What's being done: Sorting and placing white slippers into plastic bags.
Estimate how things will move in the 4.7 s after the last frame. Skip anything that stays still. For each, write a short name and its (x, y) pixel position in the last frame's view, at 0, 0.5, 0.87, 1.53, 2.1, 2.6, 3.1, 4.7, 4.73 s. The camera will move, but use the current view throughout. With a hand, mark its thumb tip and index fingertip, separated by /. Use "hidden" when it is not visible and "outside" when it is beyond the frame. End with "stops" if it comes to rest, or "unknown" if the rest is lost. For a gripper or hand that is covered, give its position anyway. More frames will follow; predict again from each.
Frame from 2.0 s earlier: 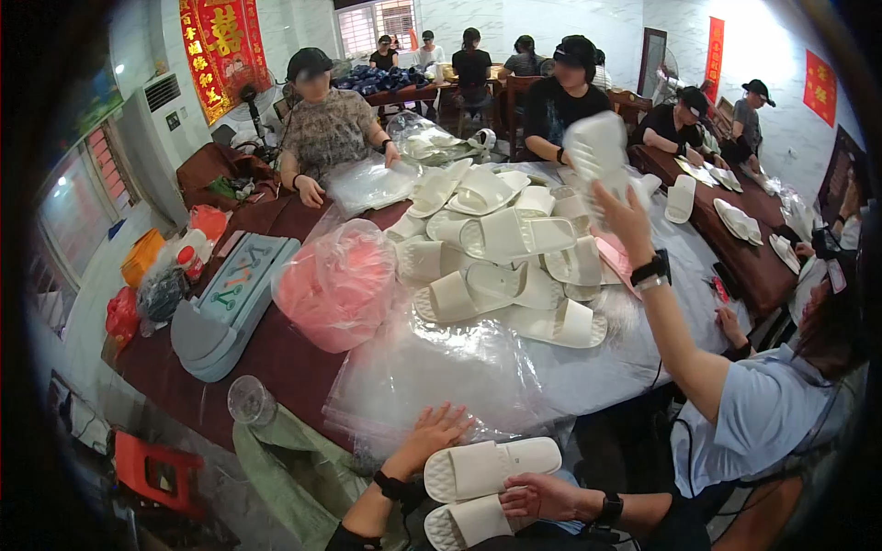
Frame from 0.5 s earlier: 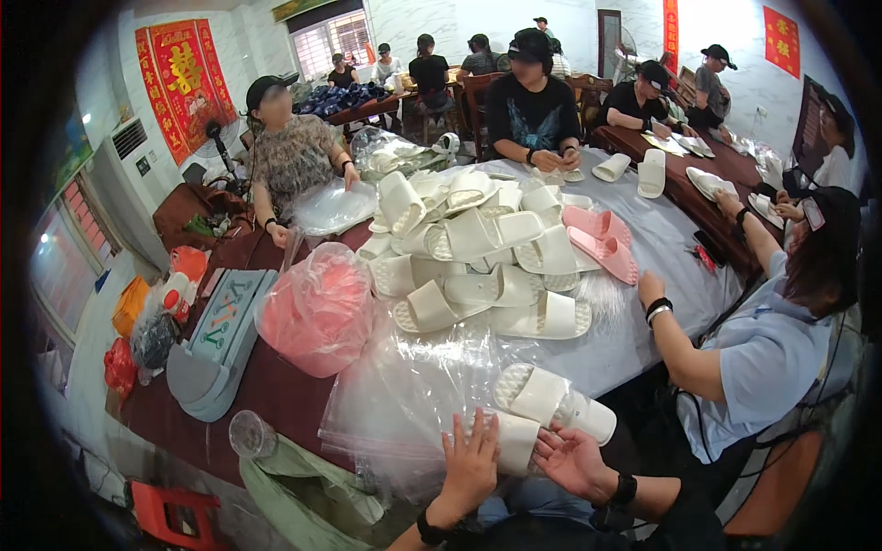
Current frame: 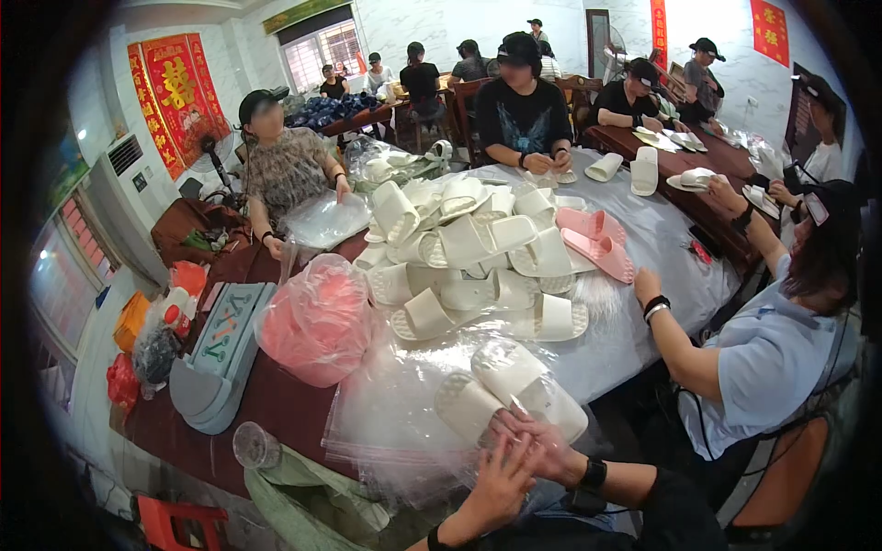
pair of white slippers: (507, 395) (467, 384) (461, 414) (450, 403) (474, 420) (397, 439) (370, 501) (345, 509) (345, 509)
clear plastic bag: (462, 406) (458, 407) (462, 423) (455, 420) (476, 437) (413, 431) (379, 498) (345, 511) (345, 511)
green woven sack: (317, 507) (317, 507) (317, 507) (317, 507) (317, 507) (337, 519) (341, 519) (315, 513) (315, 513)
left hand: (531, 480)/(540, 448) (434, 453)/(422, 433) (473, 464)/(482, 452) (459, 450)/(465, 440) (465, 481)/(473, 467) (407, 512)/(371, 512) (371, 543)/(346, 529) (441, 443)/(430, 420) (443, 442)/(432, 418)
right hand: (515, 420)/(502, 400) (493, 414)/(475, 393) (468, 422)/(457, 399) (527, 505)/(533, 480) (525, 431)/(506, 417) (494, 430)/(476, 426) (389, 493)/(389, 482) (461, 434)/(451, 406) (462, 432)/(452, 404)

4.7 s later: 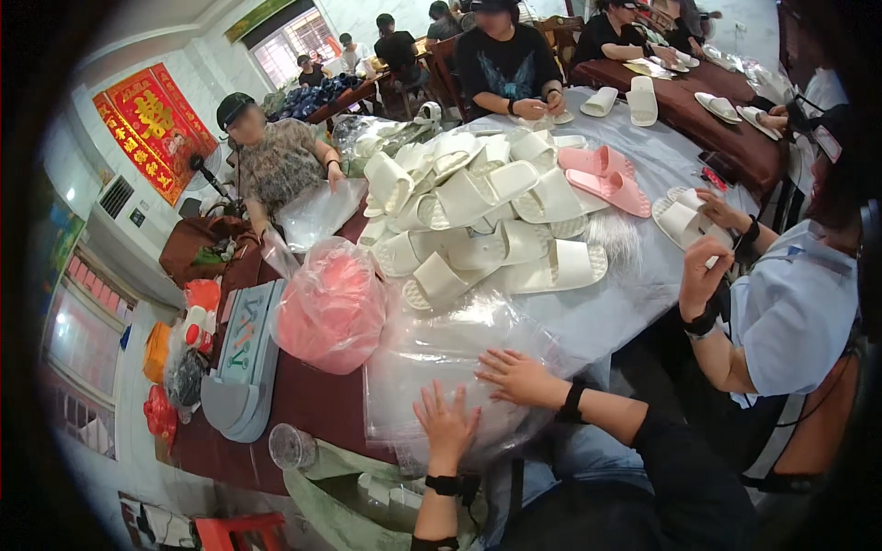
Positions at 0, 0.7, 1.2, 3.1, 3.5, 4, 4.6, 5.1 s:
pair of white slippers: (499, 248) (499, 248) (499, 248) (536, 206) (520, 244) (530, 209) (500, 295) (526, 347)
left hand: (474, 411)/(459, 388) (393, 394)/(366, 388) (420, 394)/(391, 378) (431, 404)/(427, 384) (431, 405)/(425, 383) (430, 403)/(426, 382) (456, 403)/(424, 382) (455, 402)/(423, 379)
right hand: (491, 397)/(477, 370) (498, 389)/(487, 380) (510, 364)/(505, 356) (551, 206)/(540, 217) (527, 246)/(522, 255) (559, 201)/(533, 205) (552, 235)/(505, 256) (552, 288)/(543, 312)

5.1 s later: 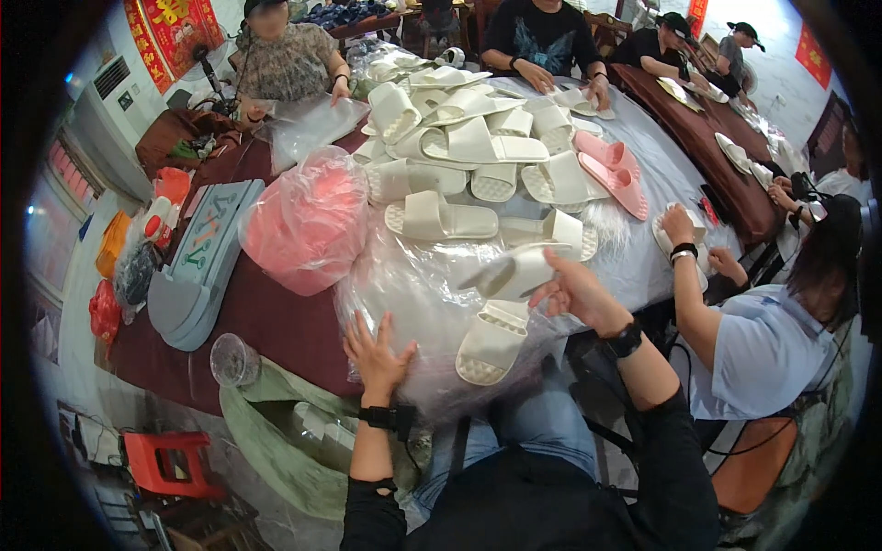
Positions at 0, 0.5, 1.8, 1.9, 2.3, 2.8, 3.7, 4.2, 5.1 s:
pair of white slippers: (504, 303) (476, 318) (491, 382) (492, 393) (503, 399) (535, 389) (521, 357) (481, 318) (468, 332)
clear plastic bag: hidden (437, 300) (437, 300) (437, 300) (434, 299) (449, 313) (461, 315) (484, 311) (463, 334)
left hand: (415, 344)/(387, 314) (410, 351)/(386, 319) (392, 321)/(389, 307) (388, 321)/(386, 308) (431, 330)/(424, 315) (452, 376)/(441, 348) (472, 382)/(462, 350) (515, 429)/(522, 395) (454, 382)/(469, 376)
right hand: (549, 252)/(531, 274) (462, 321)/(463, 303) (488, 369)/(478, 374) (492, 372)/(481, 382) (509, 363)/(492, 382) (528, 370)/(509, 389) (498, 387)/(481, 365) (479, 344)/(466, 333) (464, 365)/(461, 330)

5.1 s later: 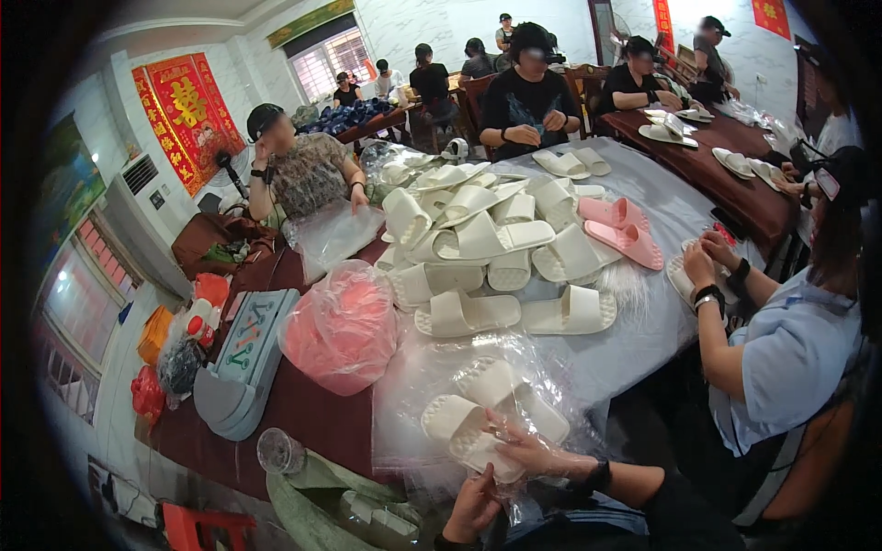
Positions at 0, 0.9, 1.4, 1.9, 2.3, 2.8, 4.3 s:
pair of white slippers: (492, 417) (482, 420) (414, 430) (352, 545) (377, 523) (381, 517) (381, 517)
clear plastic bag: (485, 420) (490, 429) (448, 432) (363, 549) (386, 527) (381, 520) (381, 520)
left hand: (487, 464)/(503, 456) (468, 471)/(501, 462) (417, 523)/(375, 515) outside outside (423, 526)/(413, 524) (396, 406)/(417, 396)
right hand: (495, 448)/(490, 415) (532, 452)/(503, 433) (528, 436)/(527, 402) (411, 537)/(383, 517) (459, 542)/(456, 537) (475, 540)/(453, 532) (469, 433)/(458, 428)

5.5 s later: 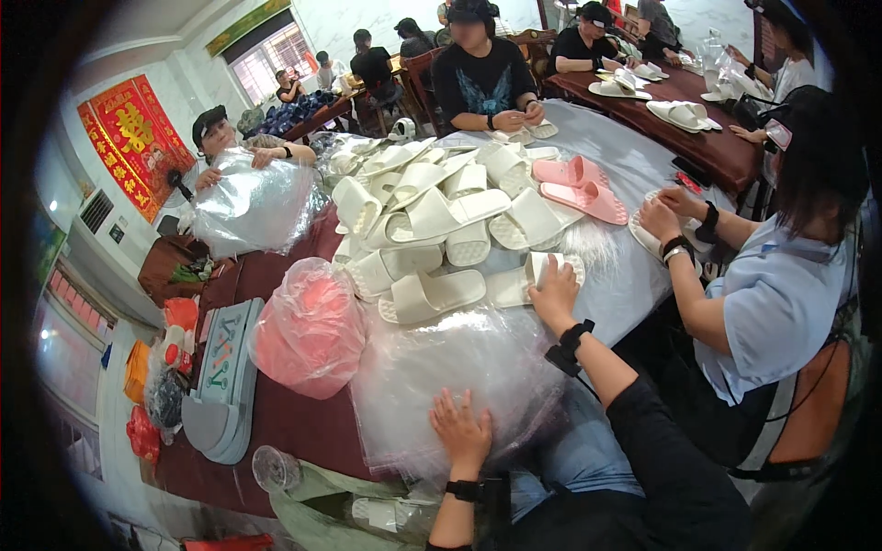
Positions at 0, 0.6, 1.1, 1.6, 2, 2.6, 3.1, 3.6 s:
pair of white slippers: (535, 281) (532, 257) (496, 297) (504, 358) (501, 357) (489, 359) (480, 374) (468, 325)
right hand: (532, 289)/(552, 256) (568, 257)/(576, 223) (556, 261)/(555, 221) (523, 339)/(497, 321) (508, 354)/(514, 344) (476, 381)/(486, 367) (474, 391)/(480, 370) (470, 317)/(472, 317)

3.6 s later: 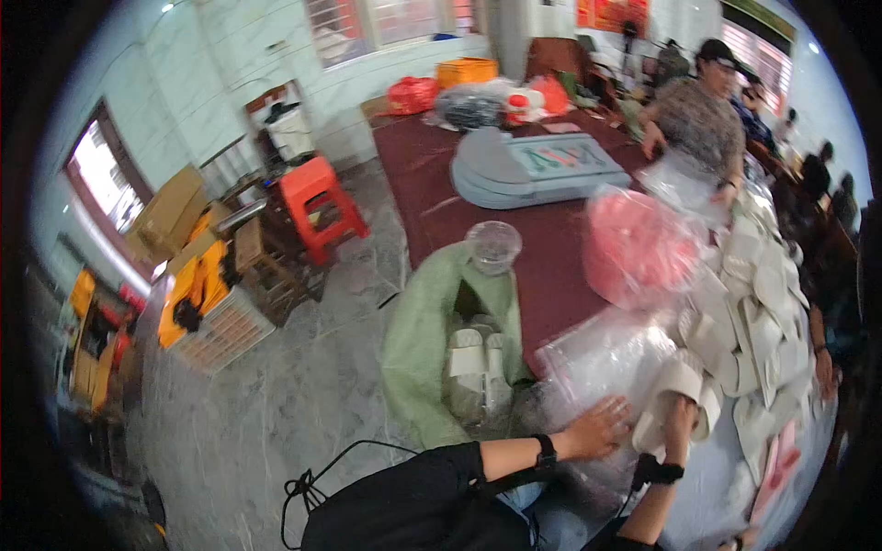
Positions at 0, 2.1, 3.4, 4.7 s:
pair of white slippers: (678, 399) (691, 430) stops
clear plastic snack tub: (492, 248) (540, 299) (593, 451) (597, 416)
left hand: (613, 446)/(630, 423) (548, 331)/(524, 280) (577, 483)/(601, 420) (578, 452)/(589, 381)
right hand: (680, 397)/(676, 397) (570, 429)/(597, 398) (585, 470)/(608, 449) (601, 423)/(611, 412)

